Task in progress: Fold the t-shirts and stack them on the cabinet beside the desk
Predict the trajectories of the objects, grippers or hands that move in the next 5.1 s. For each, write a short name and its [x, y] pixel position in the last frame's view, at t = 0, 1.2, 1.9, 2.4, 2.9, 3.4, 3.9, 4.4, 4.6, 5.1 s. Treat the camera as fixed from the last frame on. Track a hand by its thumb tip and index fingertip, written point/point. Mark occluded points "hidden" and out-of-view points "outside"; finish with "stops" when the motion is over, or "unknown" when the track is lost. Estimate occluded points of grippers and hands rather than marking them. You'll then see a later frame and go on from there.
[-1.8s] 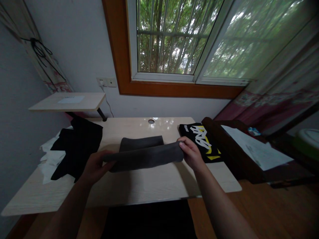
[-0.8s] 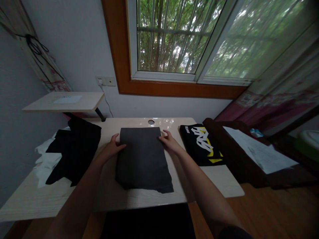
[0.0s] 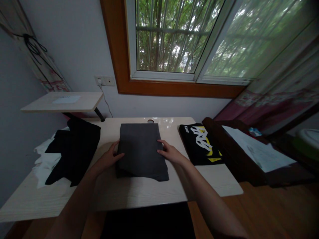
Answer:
dark gray t-shirt: [141, 151] [141, 156] [139, 155] [139, 159] [138, 157] [138, 158] [139, 158] [139, 160] [139, 160] [142, 168]
left hand: [124, 153]/[120, 141] [119, 167]/[120, 159] [125, 162]/[123, 145] [119, 155]/[120, 153] [116, 152]/[117, 151] [116, 155]/[111, 148] [117, 168]/[112, 155] [121, 168]/[111, 152] [122, 168]/[116, 153] [119, 169]/[115, 153]
right hand: [159, 151]/[157, 142] [169, 161]/[166, 158] [158, 155]/[160, 141] [160, 153]/[162, 149] [159, 143]/[161, 144] [160, 145]/[163, 142] [162, 161]/[163, 148] [160, 159]/[163, 145] [162, 161]/[162, 147] [165, 158]/[161, 147]

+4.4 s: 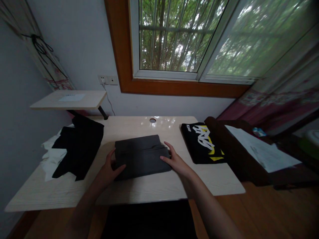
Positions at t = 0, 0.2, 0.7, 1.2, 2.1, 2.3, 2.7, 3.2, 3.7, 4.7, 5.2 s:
dark gray t-shirt: [142, 157] [142, 157] [144, 164] [144, 162] [142, 158] [142, 159] [138, 158] [142, 158] [139, 159] [142, 158] [142, 157]
left hand: [124, 164]/[115, 149] [125, 164]/[119, 150] [122, 164]/[118, 150] [122, 154]/[120, 154] [118, 147]/[117, 149] [119, 146]/[118, 147] [119, 145]/[118, 146] [135, 154]/[138, 146] [129, 151]/[130, 144] [115, 175]/[128, 165] [113, 173]/[124, 162]
right hand: [162, 156]/[165, 143] [164, 158]/[164, 144] [167, 155]/[163, 145] [162, 149]/[165, 147] [161, 141]/[161, 137] [160, 141]/[159, 136] [152, 149]/[149, 142] [151, 150]/[147, 140] [151, 152]/[149, 143] [168, 171]/[162, 163] [170, 167]/[165, 160]

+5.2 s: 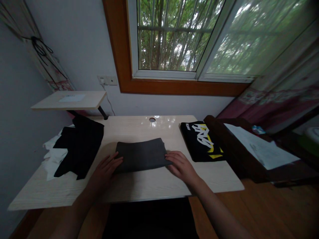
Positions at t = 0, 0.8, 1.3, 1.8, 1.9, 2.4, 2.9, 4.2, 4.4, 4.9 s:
left hand: [114, 171]/[124, 161] [121, 143]/[120, 141] [125, 159]/[117, 148] [119, 157]/[116, 146] [117, 155]/[115, 145] [118, 165]/[121, 158] [136, 153]/[139, 144] [120, 150]/[119, 143] stops
right hand: [170, 165]/[165, 159] [165, 139]/[166, 136] [166, 158]/[166, 144] [167, 159]/[165, 148] [167, 159]/[165, 150] [173, 164]/[166, 160] [145, 151]/[144, 142] [163, 150]/[162, 143] stops

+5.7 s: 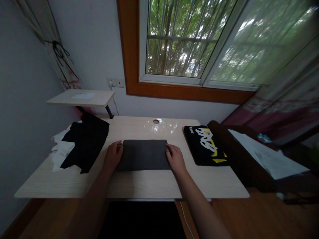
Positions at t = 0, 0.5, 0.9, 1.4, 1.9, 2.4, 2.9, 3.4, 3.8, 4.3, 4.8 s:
dark gray t-shirt: [145, 155] [144, 155] [144, 154] [144, 155] [154, 152] [160, 151] [158, 151] [152, 157] stops
left hand: [122, 147]/[122, 142] [121, 147]/[122, 142] [122, 147]/[122, 142] [124, 143]/[123, 138] [134, 152]/[136, 154] [138, 149]/[140, 149] [142, 143]/[138, 138] [141, 140]/[139, 138] [147, 142]/[141, 135] [143, 143]/[139, 133] [143, 144]/[143, 135]
right hand: [168, 150]/[166, 145] [168, 150]/[166, 144] [168, 152]/[167, 147] [161, 169]/[158, 164] [172, 145]/[167, 142] [174, 140]/[173, 137] [169, 150]/[169, 143] [163, 154]/[161, 145] [163, 155]/[162, 146] [160, 146]/[160, 141] [161, 148]/[158, 142]

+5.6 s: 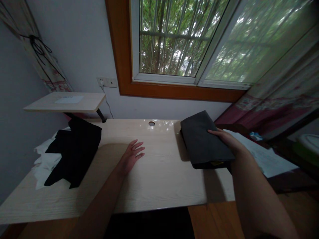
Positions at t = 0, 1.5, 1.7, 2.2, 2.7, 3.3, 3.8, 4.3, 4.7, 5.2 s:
dark gray t-shirt: [203, 139] [205, 144] stops
right hand: [208, 131]/[205, 130] [215, 142]/[218, 135] [203, 133]/[202, 126] [194, 132]/[194, 126] [197, 141]/[196, 133] [201, 142]/[198, 134] [192, 132]/[192, 126] [194, 138]/[193, 130] [194, 142]/[193, 133] [198, 147]/[198, 138]

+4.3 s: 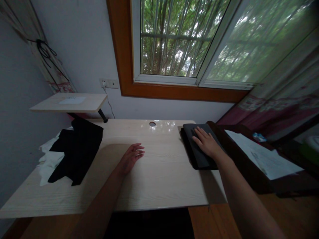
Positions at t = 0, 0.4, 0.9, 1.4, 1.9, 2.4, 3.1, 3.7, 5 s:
plain black t-shirt: [78, 149] [78, 149] [78, 149] [78, 149] [78, 149] [78, 149] [78, 149] [78, 149] [102, 143]
left hand: [139, 152]/[140, 145] [139, 152]/[140, 145] [139, 152]/[140, 145] [139, 152]/[140, 145] [139, 152]/[140, 145] [139, 152]/[140, 145] [139, 152]/[140, 145] [139, 153]/[140, 146] [123, 155]/[124, 153]
right hand: [194, 139]/[194, 130] [194, 142]/[194, 134] [198, 147]/[199, 139] [194, 135]/[195, 128] [193, 136]/[193, 129] [193, 137]/[194, 130] [189, 157]/[185, 149] [163, 157]/[158, 151] [165, 156]/[160, 153]

